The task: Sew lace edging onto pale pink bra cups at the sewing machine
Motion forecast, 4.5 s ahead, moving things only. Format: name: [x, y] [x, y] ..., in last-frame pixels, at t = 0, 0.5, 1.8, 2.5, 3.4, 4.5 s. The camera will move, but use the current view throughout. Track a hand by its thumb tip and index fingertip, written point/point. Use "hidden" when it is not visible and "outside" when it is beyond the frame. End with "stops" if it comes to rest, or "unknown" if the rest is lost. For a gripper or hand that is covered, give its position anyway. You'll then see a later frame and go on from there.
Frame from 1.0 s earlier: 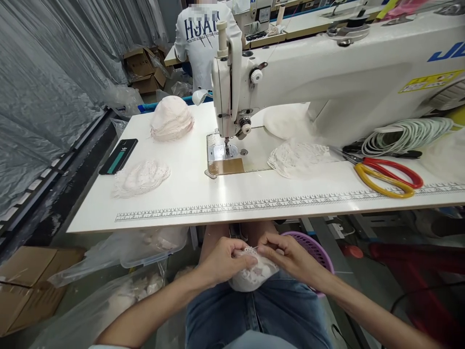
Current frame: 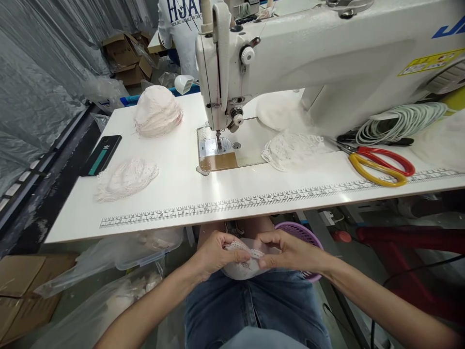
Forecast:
pale pink lace and mesh bra cup: [246, 260] [251, 253] [247, 260] [248, 257] [252, 256] [217, 169]
left hand: [254, 256]/[250, 255] [249, 262]/[249, 249] [252, 260]/[246, 259] [250, 250]/[247, 253] [260, 232]/[251, 229] [213, 157]/[220, 162]
right hand: [259, 261]/[262, 262] [259, 251]/[267, 258] [252, 259]/[258, 263] [260, 262]/[260, 261] [268, 227]/[259, 225] [228, 155]/[224, 166]

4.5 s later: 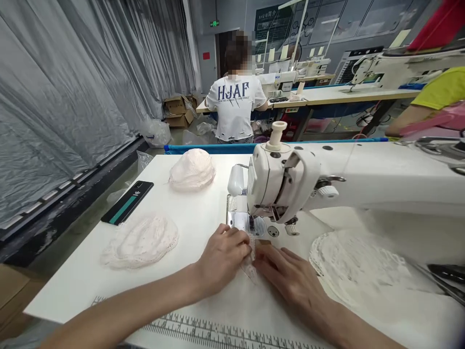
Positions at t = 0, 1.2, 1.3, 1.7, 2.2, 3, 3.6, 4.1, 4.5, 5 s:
pale pink lace and mesh bra cup: [247, 269] [240, 221] [240, 221] [237, 220] [233, 212] outside outside outside outside outside
left hand: [243, 247]/[251, 255] [249, 239]/[250, 247] [250, 243]/[250, 251] [246, 244]/[248, 250] [242, 237]/[252, 229] [264, 314]/[239, 306] outside outside outside outside
right hand: [266, 261]/[256, 268] [272, 243]/[257, 241] [272, 245]/[257, 242] [271, 244]/[260, 245] [270, 241]/[261, 239] [271, 296]/[269, 293] outside outside outside outside

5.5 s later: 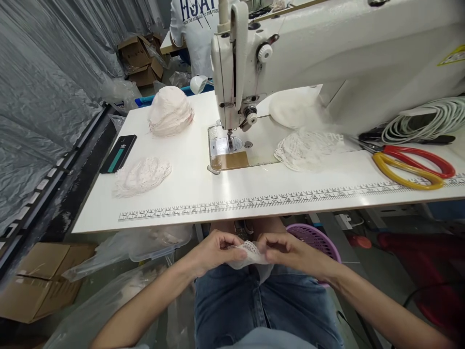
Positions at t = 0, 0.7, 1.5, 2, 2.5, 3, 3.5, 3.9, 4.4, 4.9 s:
pale pink lace and mesh bra cup: [252, 256] [257, 261] [255, 256] [254, 257] [261, 266] [258, 259] [259, 259] [255, 258] [254, 258] [255, 266]
left hand: [249, 254]/[245, 257] [252, 256]/[246, 257] [263, 266]/[257, 259] [256, 250]/[251, 256] [260, 255]/[249, 257] [262, 251]/[254, 261] [259, 254]/[256, 256] [253, 246]/[246, 248] [250, 241]/[245, 245] [249, 246]/[242, 249]
right hand: [261, 253]/[264, 259] [276, 276]/[272, 272] [260, 257]/[268, 262] [262, 267]/[267, 270] [278, 280]/[278, 282] [259, 262]/[266, 265] [266, 264]/[268, 266] [281, 267]/[277, 270] [282, 270]/[282, 273] [286, 285]/[278, 278]

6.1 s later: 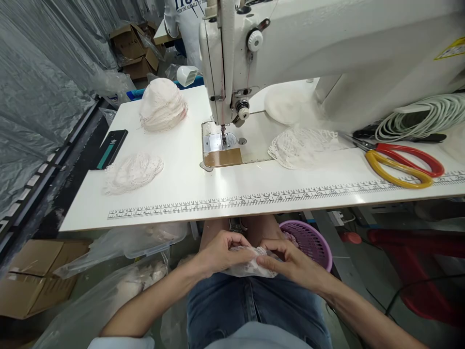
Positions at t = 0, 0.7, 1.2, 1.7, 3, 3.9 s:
pale pink lace and mesh bra cup: [251, 264] [241, 252] [215, 178] [216, 176] [218, 156] [213, 137]
left hand: [258, 254]/[254, 257] [241, 237]/[242, 243] [226, 151]/[227, 156] [228, 146]/[227, 151] [222, 150]/[220, 150] [214, 150]/[216, 158]
right hand: [257, 256]/[268, 267] [243, 243]/[261, 255] [254, 155]/[235, 152] [244, 157]/[232, 159] [240, 151]/[227, 152] [234, 156]/[225, 151]

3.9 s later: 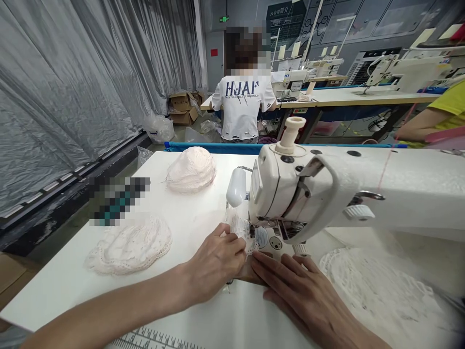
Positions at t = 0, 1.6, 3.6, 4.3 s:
pale pink lace and mesh bra cup: [238, 233] [231, 219] hidden hidden
left hand: [238, 255]/[238, 267] [236, 245]/[236, 246] unknown

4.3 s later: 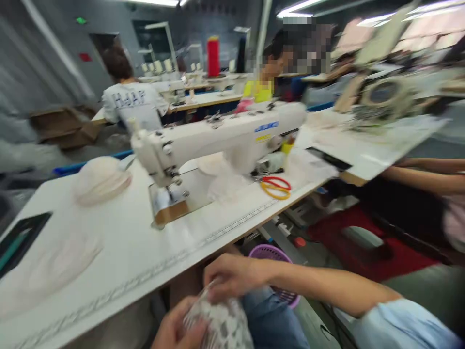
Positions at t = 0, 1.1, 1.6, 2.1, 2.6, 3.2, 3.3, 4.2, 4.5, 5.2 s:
pale pink lace and mesh bra cup: [220, 325] [211, 322] [200, 307] [144, 237] [150, 218] [141, 217] [141, 217] [140, 215] [139, 209] [141, 202]
left hand: [209, 307]/[211, 299] [216, 305]/[216, 310] [191, 302]/[189, 305] [160, 210]/[156, 210] [150, 188]/[157, 195] [171, 206]/[169, 204] [171, 206]/[169, 205] [171, 205]/[169, 203] [173, 203]/[169, 199] [166, 202]/[171, 202]
right hand: [209, 310]/[212, 300] [219, 305]/[219, 305] [207, 295]/[214, 299] [182, 204]/[173, 208] [175, 204]/[168, 211] [184, 203]/[176, 210] [184, 203]/[175, 210] [182, 204]/[177, 211] [182, 203]/[173, 208] [183, 202]/[173, 207]

